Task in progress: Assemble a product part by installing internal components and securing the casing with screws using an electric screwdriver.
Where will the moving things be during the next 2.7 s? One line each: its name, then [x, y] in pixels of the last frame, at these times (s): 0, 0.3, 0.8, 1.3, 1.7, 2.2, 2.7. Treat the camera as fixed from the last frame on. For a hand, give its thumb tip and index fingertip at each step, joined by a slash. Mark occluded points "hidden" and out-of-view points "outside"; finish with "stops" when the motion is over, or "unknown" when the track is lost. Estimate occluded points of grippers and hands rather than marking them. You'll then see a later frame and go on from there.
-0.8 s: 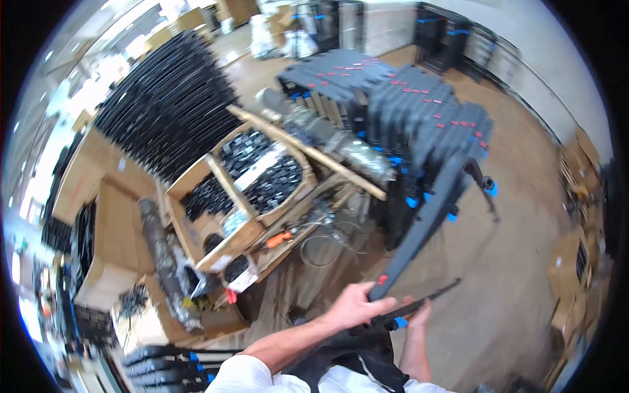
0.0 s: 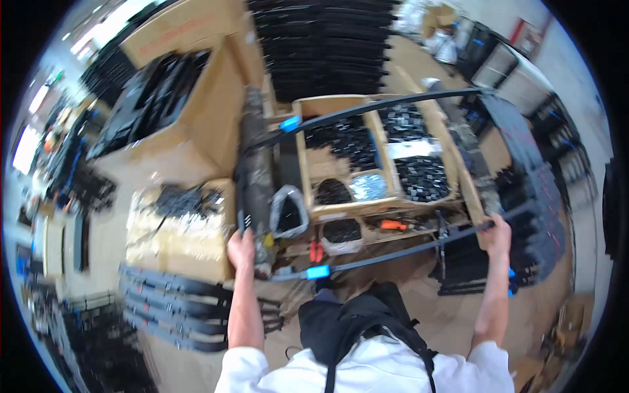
black metal frame with blue clips: [393, 255] [407, 248] [427, 240] [524, 202] stops
black power screwdriver with hose: [442, 236] [442, 236] [429, 232] [465, 260] [523, 230] [519, 234] [518, 236]
left hand: [243, 233]/[244, 238] [242, 233]/[234, 235] [234, 237]/[225, 241] [354, 169]/[350, 168] [527, 193]/[527, 205] [527, 203]/[526, 209] [526, 206]/[525, 209]
right hand: [489, 214]/[485, 216] [464, 226]/[459, 226] [427, 224]/[439, 224] [465, 260]/[468, 257] [522, 225]/[520, 230] [517, 221]/[517, 226] [514, 222]/[513, 228]

